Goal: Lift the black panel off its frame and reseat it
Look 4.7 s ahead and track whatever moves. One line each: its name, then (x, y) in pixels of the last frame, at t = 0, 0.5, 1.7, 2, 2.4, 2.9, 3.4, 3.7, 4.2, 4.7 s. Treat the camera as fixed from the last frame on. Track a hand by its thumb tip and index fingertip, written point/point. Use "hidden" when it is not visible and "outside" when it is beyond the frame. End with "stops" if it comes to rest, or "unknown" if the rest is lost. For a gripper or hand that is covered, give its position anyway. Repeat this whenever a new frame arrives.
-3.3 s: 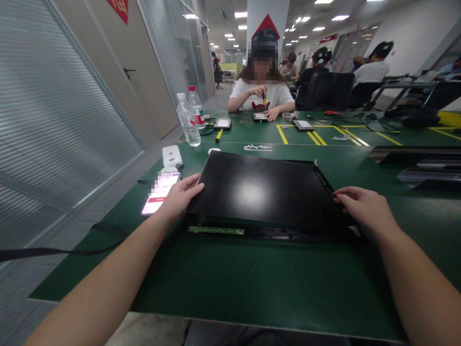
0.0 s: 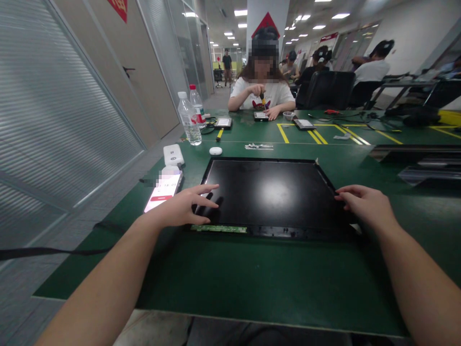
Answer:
left hand: (208, 221)/(217, 209) (210, 218)/(218, 212) (218, 218)/(222, 202) (212, 196)/(210, 185) (202, 194)/(208, 187) (199, 194)/(208, 187) (199, 194)/(207, 187) (201, 193)/(206, 185) (201, 192)/(203, 190) (201, 192)/(205, 190)
right hand: (341, 194)/(336, 194) (342, 195)/(336, 195) (338, 192)/(336, 192) (328, 197)/(329, 186) (323, 223)/(319, 188) (324, 225)/(319, 188) (325, 222)/(320, 188) (322, 219)/(320, 188) (325, 200)/(323, 191) (326, 198)/(322, 193)

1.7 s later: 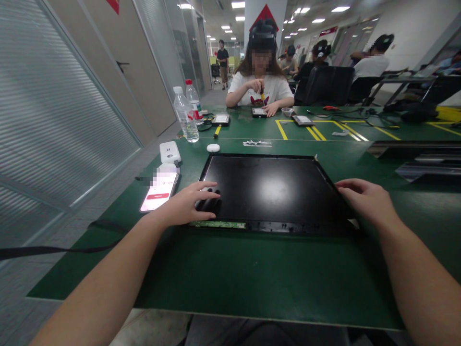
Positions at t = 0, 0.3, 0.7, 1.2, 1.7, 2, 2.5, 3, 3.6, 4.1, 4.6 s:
left hand: (216, 216)/(220, 199) (210, 194)/(207, 182) (200, 191)/(205, 185) (197, 191)/(206, 185) (196, 192)/(205, 185) (198, 191)/(204, 182) (199, 189)/(201, 188) (199, 189)/(203, 187) (200, 183)/(206, 178) (205, 180)/(200, 173) (208, 183)/(211, 174)
right hand: (336, 188)/(335, 188) (326, 193)/(327, 182) (321, 219)/(318, 184) (322, 221)/(318, 185) (323, 218)/(318, 184) (321, 216)/(319, 185) (323, 196)/(321, 188) (324, 195)/(321, 189) (327, 194)/(325, 188) stops

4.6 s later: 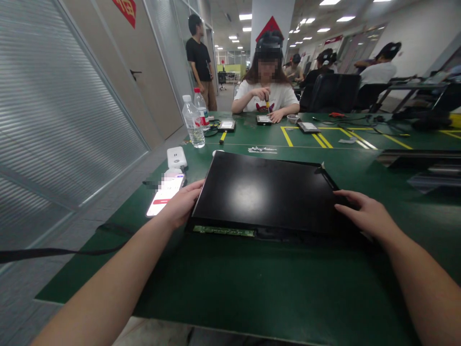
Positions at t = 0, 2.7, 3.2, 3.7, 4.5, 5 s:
black flat panel: (267, 190) (400, 175) (392, 178) (388, 183) (384, 182) (385, 180)
left hand: (213, 189)/(217, 180) (202, 200)/(214, 190) (204, 200)/(214, 192) (212, 199)/(215, 195) stops
right hand: (335, 203)/(331, 194) (419, 192)/(438, 195) (401, 198)/(419, 195) (395, 200)/(404, 197) (391, 200)/(402, 200) unknown

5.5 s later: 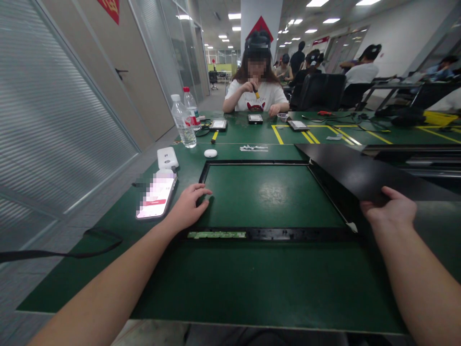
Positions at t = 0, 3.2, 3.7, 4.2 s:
black flat panel: (367, 171) (339, 160) (308, 168) (284, 180)
right hand: (376, 189)/(387, 183) (380, 186)/(388, 174) (367, 183)/(363, 173) unknown

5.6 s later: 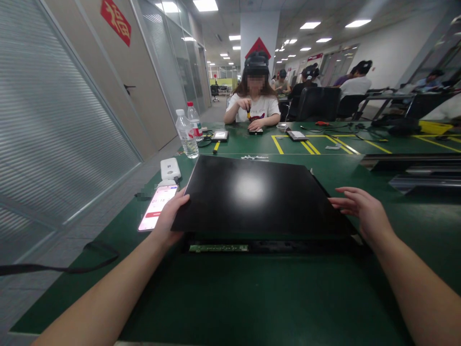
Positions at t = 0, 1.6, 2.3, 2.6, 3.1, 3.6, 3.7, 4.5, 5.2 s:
left hand: (194, 195)/(200, 184) (205, 202)/(210, 191) (206, 204)/(207, 188) stops

